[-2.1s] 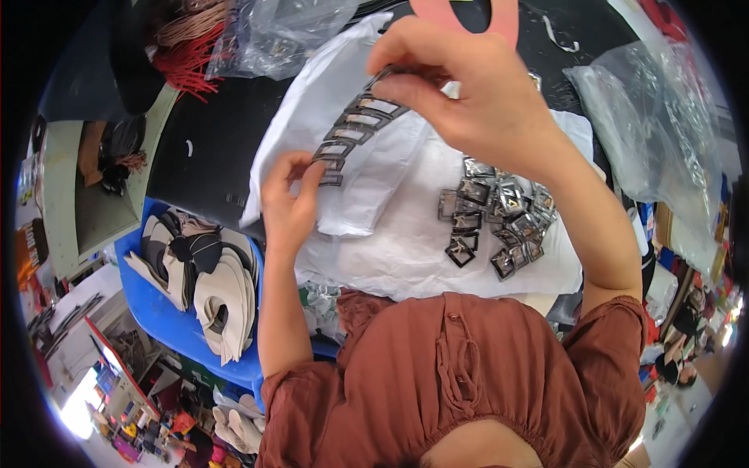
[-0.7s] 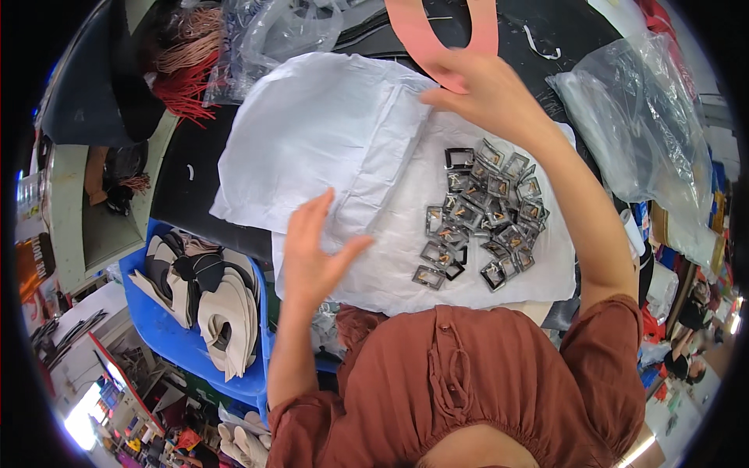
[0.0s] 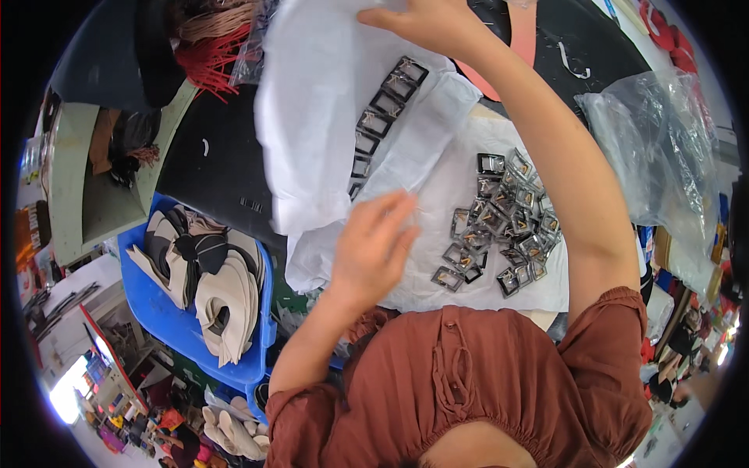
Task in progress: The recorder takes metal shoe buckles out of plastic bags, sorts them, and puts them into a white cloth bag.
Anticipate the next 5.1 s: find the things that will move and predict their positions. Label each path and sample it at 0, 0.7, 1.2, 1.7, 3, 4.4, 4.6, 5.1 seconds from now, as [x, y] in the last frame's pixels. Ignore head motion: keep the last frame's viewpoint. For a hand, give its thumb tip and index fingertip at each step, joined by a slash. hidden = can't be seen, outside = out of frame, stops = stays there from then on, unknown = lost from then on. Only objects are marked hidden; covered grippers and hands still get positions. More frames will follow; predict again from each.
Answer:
white tissue wrapping sheet: [345, 123] [361, 131] [352, 122] [357, 135] [357, 135] [344, 127] [343, 128] [347, 114]
row of metal buckles: [378, 121] [378, 121] [378, 121] [371, 129] [489, 211] hidden hidden hidden
left hand: [404, 224]/[404, 197] [327, 177]/[347, 159] [335, 141]/[361, 127] [360, 111]/[363, 96] [446, 252]/[441, 232] [366, 200]/[350, 185] [376, 211]/[360, 184] [409, 190]/[404, 159]
right hand: [374, 7]/outside [392, 74]/[383, 50] [373, 32]/[372, 20] [397, 80]/[400, 64] [532, 159]/[526, 155] [447, 193]/[437, 180] [447, 202]/[442, 189] [448, 208]/[446, 195]

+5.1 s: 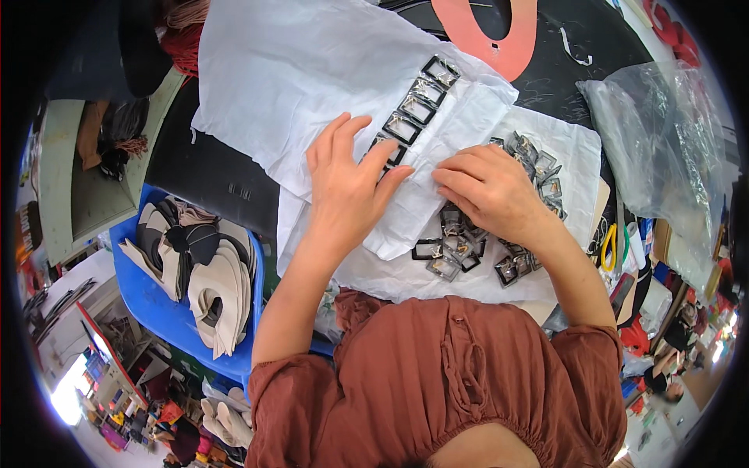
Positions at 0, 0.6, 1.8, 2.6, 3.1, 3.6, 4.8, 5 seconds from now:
white tissue wrapping sheet: [339, 94] [327, 92] [327, 92] [350, 104] [362, 115] stops
row of metal buckles: [406, 125] [421, 89] [452, 166] hidden hidden hidden hidden hidden
row of metal buckles: hidden hidden hidden [432, 164] [467, 175] [450, 208] [435, 196] [435, 196]
left hand: [405, 174]/[400, 141] [434, 113]/[437, 84] [408, 192]/[410, 161] [429, 235]/[418, 195] [434, 243]/[421, 205] [435, 240]/[422, 206] [346, 261]/[347, 253] [507, 286]/[510, 276]
right hand: [446, 193]/[444, 180] [462, 158]/[457, 146] [497, 151]/[492, 129] [482, 147]/[462, 136] [508, 168]/[498, 159] [465, 215]/[439, 199] [421, 185]/[410, 147] [501, 158]/[494, 126]

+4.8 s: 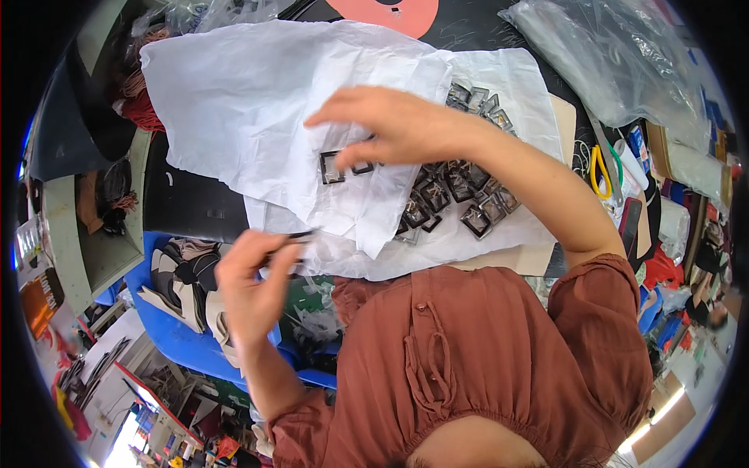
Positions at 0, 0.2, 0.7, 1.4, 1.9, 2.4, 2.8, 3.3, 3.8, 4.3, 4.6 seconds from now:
white tissue wrapping sheet: [293, 115] [293, 115] [293, 115] [293, 115] [293, 115] [293, 115] [283, 111] [261, 116] [390, 151] [348, 134] outside
row of metal buckles: [363, 165] [363, 165] [379, 143] [368, 147] [372, 138] [383, 116] [350, 112] hidden hidden hidden hidden
clear plastic bag with blue writing: [217, 12] [217, 12] [217, 12] [217, 12] [217, 12] [217, 12] [217, 12] [217, 12] [217, 12] [217, 12] outside
left hand: [297, 247]/[296, 239] [468, 234]/[470, 223] [479, 222]/[471, 211] [366, 180]/[348, 146] [354, 151]/[351, 142] [226, 155]/[192, 163] [205, 136]/[203, 135] [209, 141]/[180, 154] [374, 175]/[373, 128] [247, 73]/[243, 63] outside
right hand: [344, 158]/[325, 129] [393, 103]/[384, 78] [403, 122]/[400, 92] [373, 147]/[358, 130] [369, 135]/[352, 117] [414, 138]/[382, 102] [375, 122]/[363, 104] [340, 81]/[312, 68] [407, 116]/[372, 95] [370, 139]/[323, 107] outside

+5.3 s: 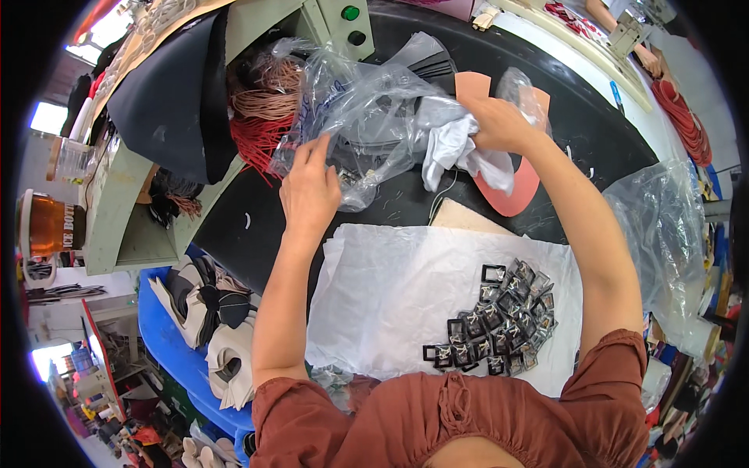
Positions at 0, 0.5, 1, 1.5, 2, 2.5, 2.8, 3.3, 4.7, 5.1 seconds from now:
white tissue wrapping sheet: [454, 140] [407, 164] hidden hidden hidden hidden hidden hidden hidden hidden
white cloth-like bundling sheet: [439, 302] [439, 302] [439, 302] [439, 302] [451, 299] [477, 316] [514, 297] [519, 302] [514, 287] [502, 297]
pile of metal buckles: [497, 319] [497, 319] [497, 319] [497, 319] [497, 319] [511, 327] hidden hidden hidden hidden
clear plastic bag with blue writing: [363, 123] [368, 108] [368, 140] [318, 138] [302, 141] stops
left hand: [333, 171]/[330, 137] [364, 176]/[368, 118] [385, 206]/[396, 140] [252, 164]/[237, 117] [335, 300]/[315, 273] [525, 337]/[524, 313] [563, 329]/[559, 316] [529, 318]/[527, 286] [514, 255]/[530, 230] [513, 270]/[511, 236]
right hand: [475, 134]/[464, 108] [427, 158]/[422, 141] [362, 104]/[362, 92] [586, 267]/[587, 251] [560, 323]/[559, 314] [554, 331]/[553, 322] [552, 345]/[561, 327] [548, 321]/[570, 295] [540, 344]/[533, 323] [545, 355]/[535, 338]

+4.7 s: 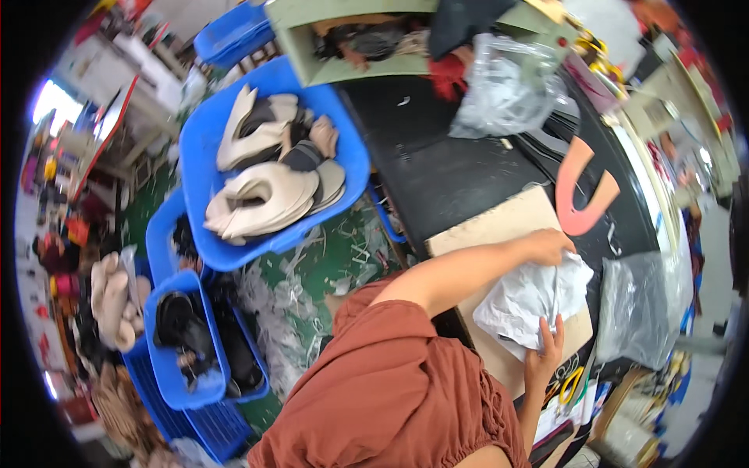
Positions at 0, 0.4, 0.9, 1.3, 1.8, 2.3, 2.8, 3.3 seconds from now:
white cloth-like bundling sheet: [532, 298] [516, 295] [509, 281] [512, 260] [509, 272] [501, 269] [497, 245] [416, 206]
left hand: [557, 261]/[572, 255] [556, 264]/[562, 246] [554, 249]/[565, 240] [548, 229]/[550, 217] [555, 267]/[562, 241] [545, 266]/[570, 255] [535, 240]/[546, 229] [403, 214]/[398, 181]
right hand: [535, 347]/[544, 320] [538, 354]/[545, 327] [547, 317]/[555, 305] [572, 272]/[575, 261] [570, 254]/[579, 236] [554, 287]/[572, 277] [569, 300]/[570, 292] [517, 249]/[516, 239]

